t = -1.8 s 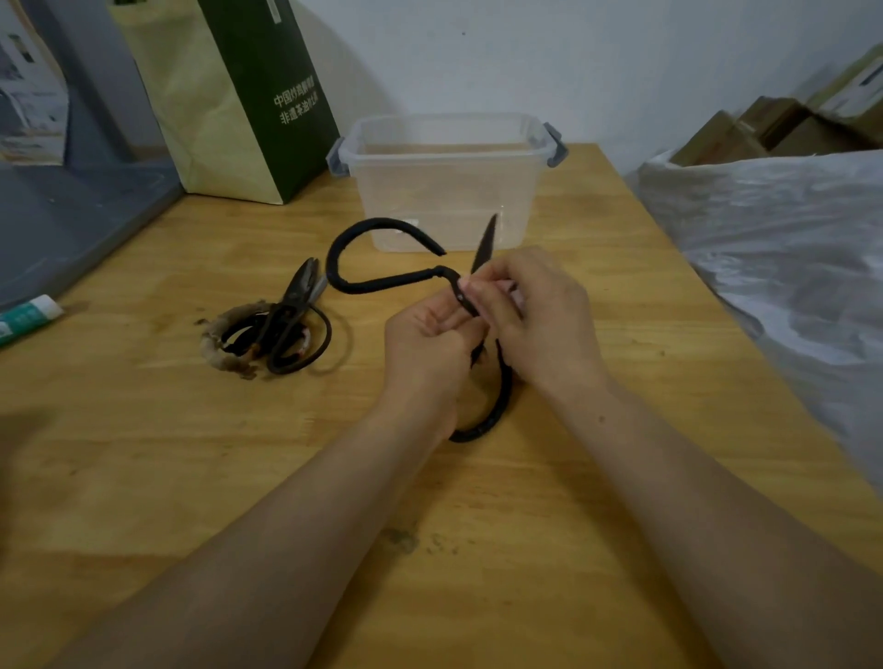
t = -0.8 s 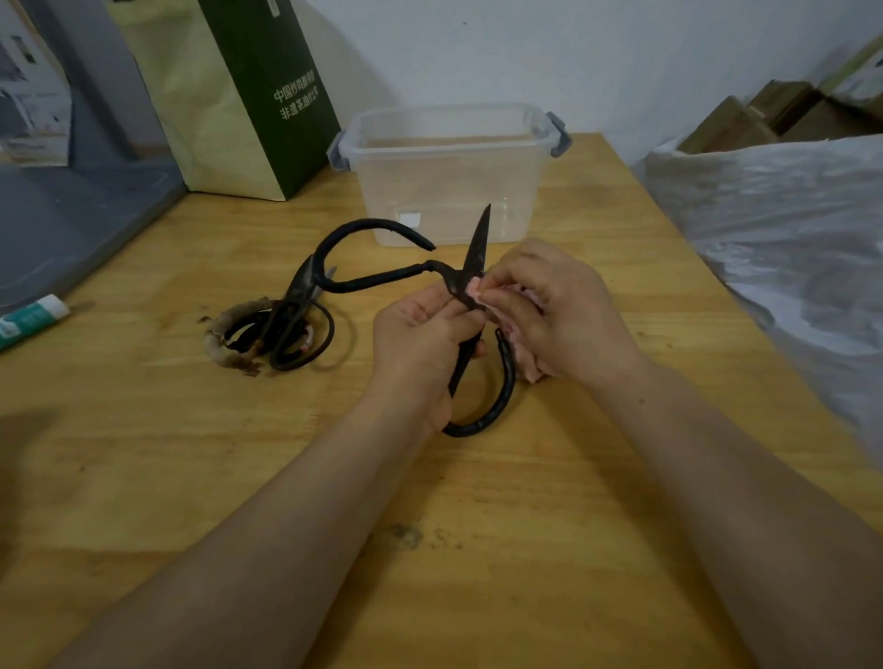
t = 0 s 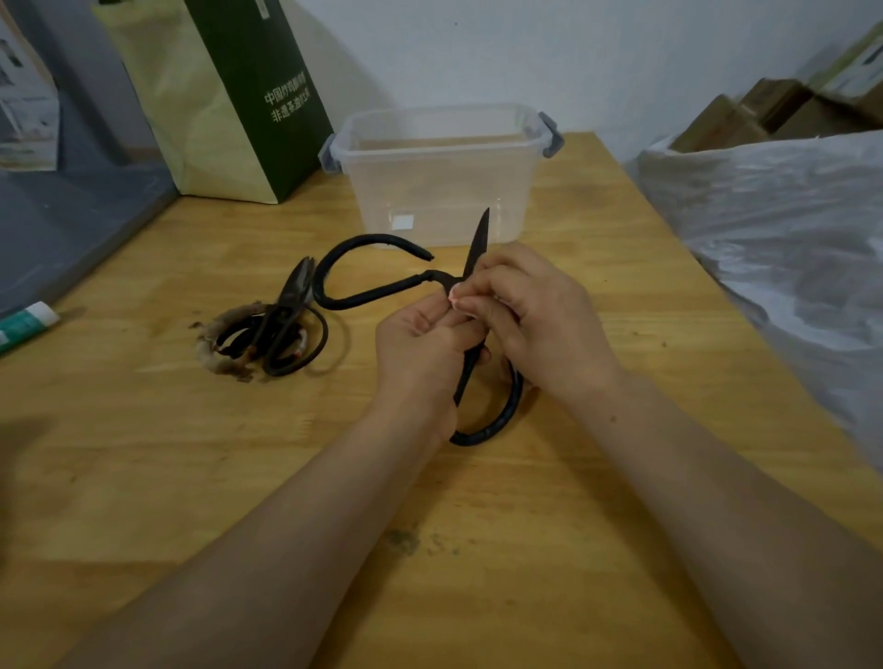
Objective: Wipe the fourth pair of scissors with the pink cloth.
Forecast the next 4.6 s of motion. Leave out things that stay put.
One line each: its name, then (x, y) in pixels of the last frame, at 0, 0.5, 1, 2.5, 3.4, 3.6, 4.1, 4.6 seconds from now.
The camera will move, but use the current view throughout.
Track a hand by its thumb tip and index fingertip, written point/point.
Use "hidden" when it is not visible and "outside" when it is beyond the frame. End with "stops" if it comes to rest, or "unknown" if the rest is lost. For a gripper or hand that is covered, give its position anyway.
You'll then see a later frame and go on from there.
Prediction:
pink cloth: (454, 298) (456, 298) (519, 344) (551, 314) (525, 321) (527, 328) (541, 313) (511, 328)
left hand: (486, 322)/(496, 300) (488, 314)/(493, 295) (487, 317)/(495, 285) (478, 315)/(482, 277) (472, 296)/(496, 307) (474, 305)/(493, 298) (466, 298)/(483, 283) (471, 298)/(483, 281)
right hand: (463, 296)/(461, 292) (462, 292)/(455, 287) (475, 286)/(474, 276) (529, 231)/(519, 243) (502, 254)/(492, 248) (496, 288)/(497, 261) (530, 227)/(524, 213) (502, 284)/(482, 279)

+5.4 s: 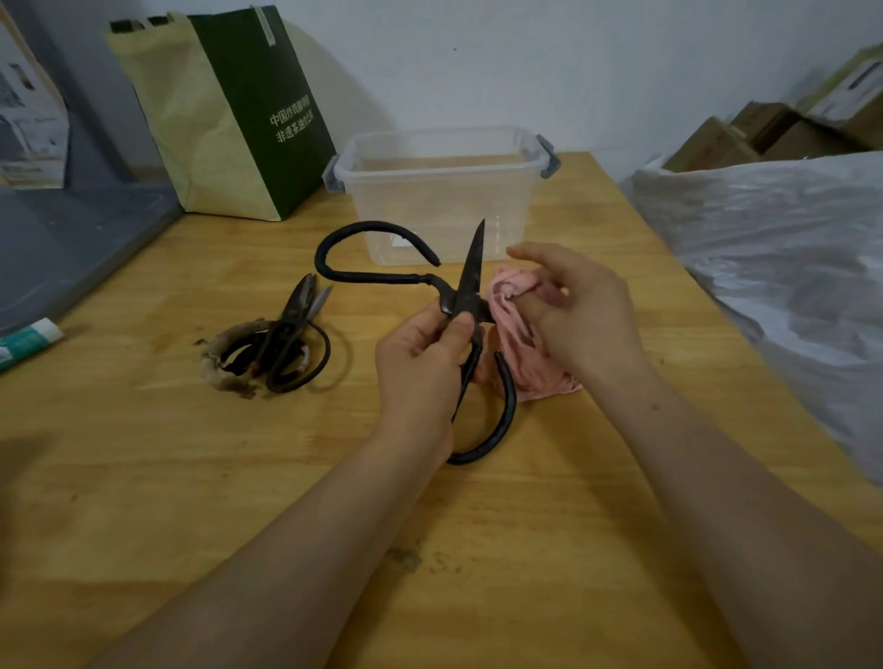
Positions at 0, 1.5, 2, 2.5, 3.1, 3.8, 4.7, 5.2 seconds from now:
pink cloth: (524, 339) (511, 337) (548, 361) (545, 361) (534, 362) (531, 364) (526, 355) (580, 286)
left hand: (466, 316)/(483, 301) (461, 310)/(476, 294) (469, 320)/(487, 310) (470, 319)/(481, 308) (457, 320)/(467, 310) (454, 317)/(467, 311) (450, 316)/(462, 308) (476, 309)/(499, 297)
right hand: (512, 286)/(502, 247) (477, 278)/(482, 273) (520, 330)/(510, 303) (514, 329)/(503, 306) (506, 319)/(491, 305) (505, 324)/(487, 308) (498, 304)/(490, 312) (570, 248)/(565, 256)

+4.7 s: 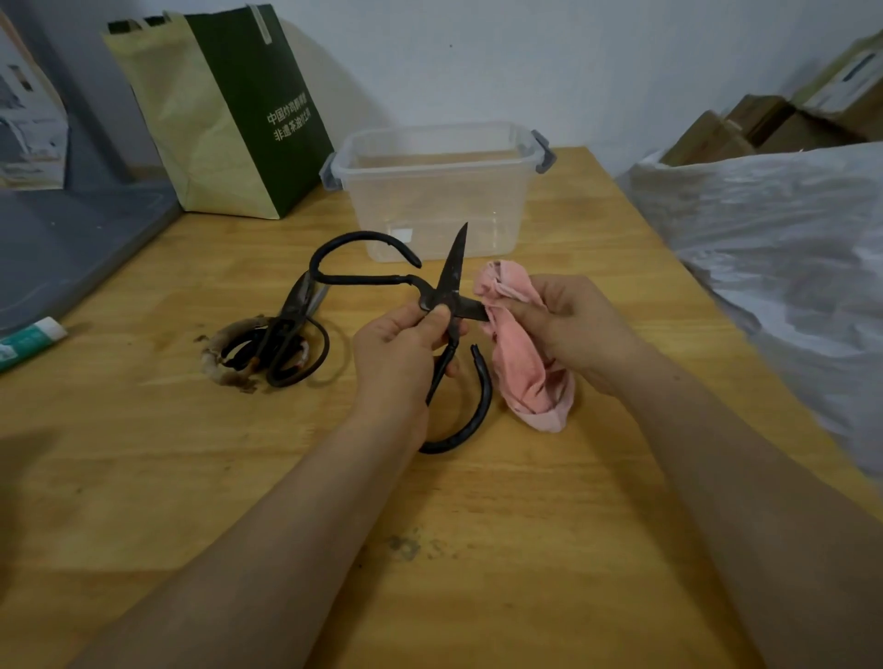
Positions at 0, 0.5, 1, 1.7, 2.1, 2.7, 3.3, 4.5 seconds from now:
large black scissors: (444, 302) (474, 293) (471, 304) (479, 305) (481, 308) (481, 308) (467, 298) (449, 291)
pink cloth: (521, 348) (574, 279) (527, 332) (519, 355) (531, 364) (530, 368) (537, 366) (549, 372)
left hand: (446, 310)/(458, 302) (472, 302)/(494, 290) (470, 312)/(488, 294) (481, 314)/(499, 292) (480, 318)/(495, 307) (480, 318)/(497, 306) (468, 308)/(487, 302) (446, 300)/(458, 294)
right hand: (494, 297)/(485, 306) (564, 241)/(559, 250) (536, 259)/(519, 300) (494, 313)/(487, 316) (501, 315)/(496, 317) (495, 298)/(486, 307) (501, 298)/(496, 308) (518, 309)/(523, 330)

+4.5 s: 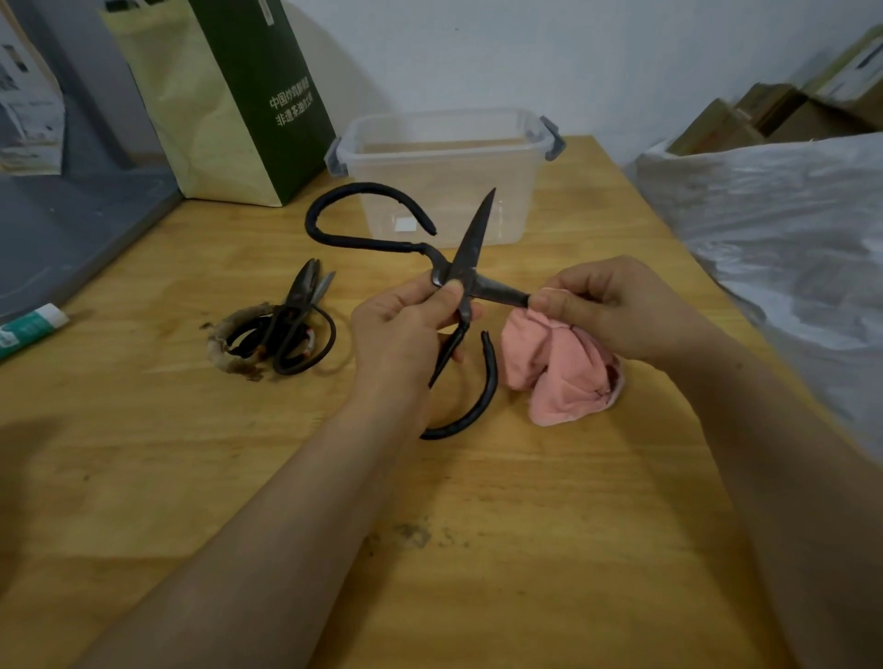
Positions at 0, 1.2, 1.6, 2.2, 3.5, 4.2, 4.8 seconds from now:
large black scissors: (459, 279) (490, 298) (491, 298) (496, 302) (501, 305) (500, 306) (507, 308)
pink cloth: (560, 361) (542, 314) (531, 308) (521, 300) (540, 295) (537, 297) (546, 283)
left hand: (457, 288)/(469, 282) (484, 307)/(503, 305) (488, 310)/(511, 299) (496, 312)/(521, 300) (495, 311)/(520, 312) (495, 312)/(520, 315) (503, 314)/(527, 324)
right hand: (529, 298)/(534, 319) (535, 283)/(542, 271) (509, 284)/(520, 282) (503, 266)/(526, 263) (521, 268)/(532, 263) (516, 276)/(533, 272) (533, 249)/(549, 248)

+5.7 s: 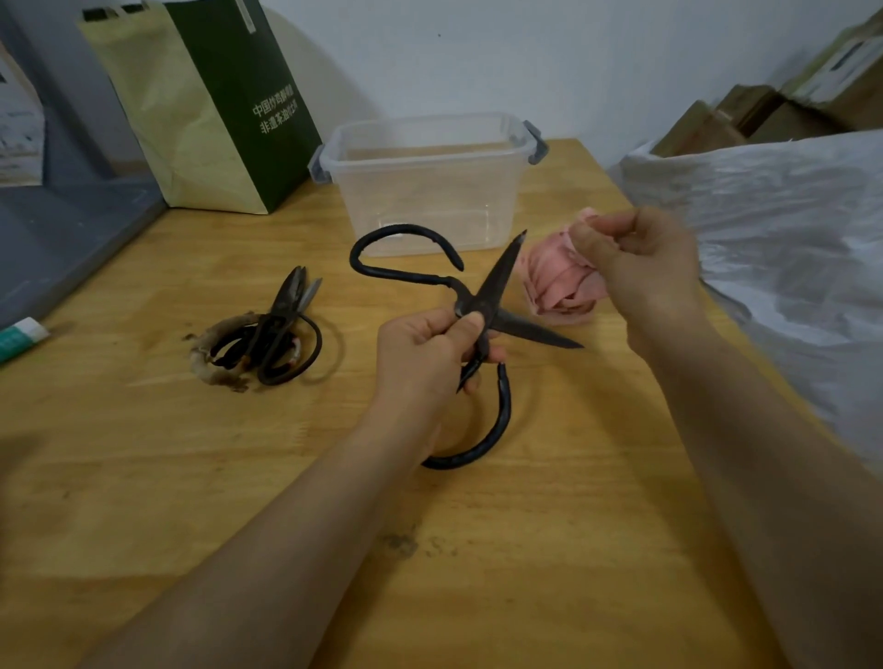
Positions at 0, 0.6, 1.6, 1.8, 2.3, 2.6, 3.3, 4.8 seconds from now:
large black scissors: (481, 309) (491, 314) (486, 316) (497, 323) (484, 315) (502, 318) (462, 317) (443, 276)
pink cloth: (560, 273) (526, 299) (521, 304) (537, 288) (552, 282) (542, 283) (499, 316) (510, 359)
left hand: (476, 317)/(495, 329) (485, 322)/(509, 327) (482, 324)/(502, 331) (491, 330)/(512, 336) (480, 318)/(499, 319) (497, 326)/(517, 328) (462, 330)/(485, 324) (418, 309)/(438, 269)
right hand: (572, 225)/(589, 227) (505, 269)/(522, 263) (503, 278)/(522, 272) (526, 246)/(546, 245) (555, 248)/(567, 220) (525, 255)/(537, 238) (477, 308)/(473, 303) (511, 274)/(488, 309)

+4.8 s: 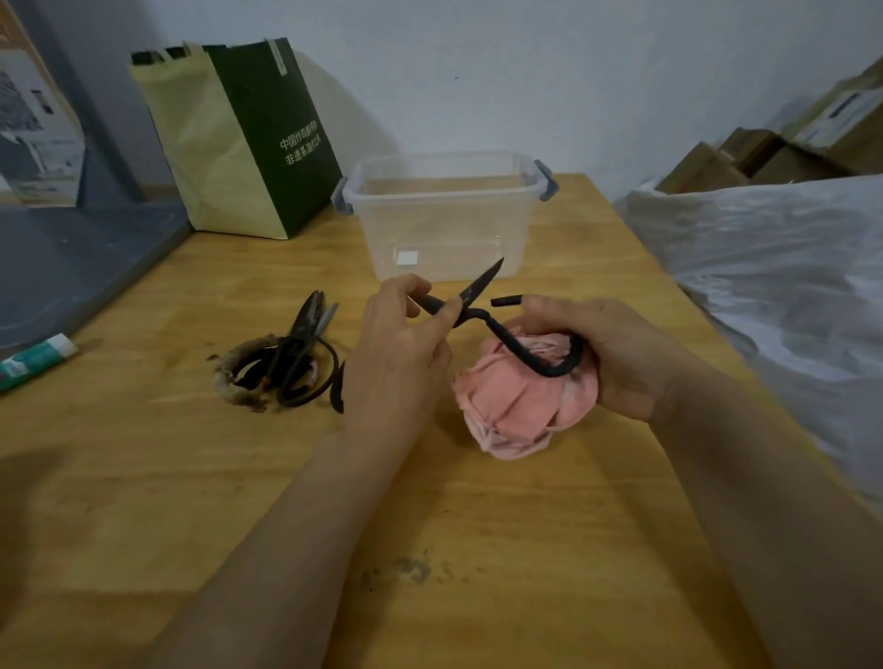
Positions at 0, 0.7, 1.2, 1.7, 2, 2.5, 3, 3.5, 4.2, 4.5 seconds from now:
large black scissors: (458, 308) (469, 281) (427, 280) (442, 327) (466, 339) (478, 358) (479, 360) (477, 368) stops
pink cloth: (521, 389) (516, 360) (480, 373) (586, 295) (488, 314) (513, 381) (517, 383) (512, 386) (510, 386) (537, 398)
left hand: (433, 337)/(453, 300) (446, 298)/(447, 292) (406, 294)/(420, 294) (420, 316)/(438, 315) (478, 362)/(478, 332) (493, 374)/(495, 344) (488, 379)/(486, 352) (489, 388)/(490, 359) (483, 392)/(479, 361) (483, 393)/(483, 362)
right hand: (525, 309)/(501, 340) (540, 284)/(514, 309) (501, 314)/(475, 327) (578, 267)/(593, 231) (493, 324)/(483, 296) (485, 357)/(469, 340) (499, 342)/(496, 352) (484, 359)/(473, 349) (490, 366)/(467, 355) (499, 386)/(500, 384)

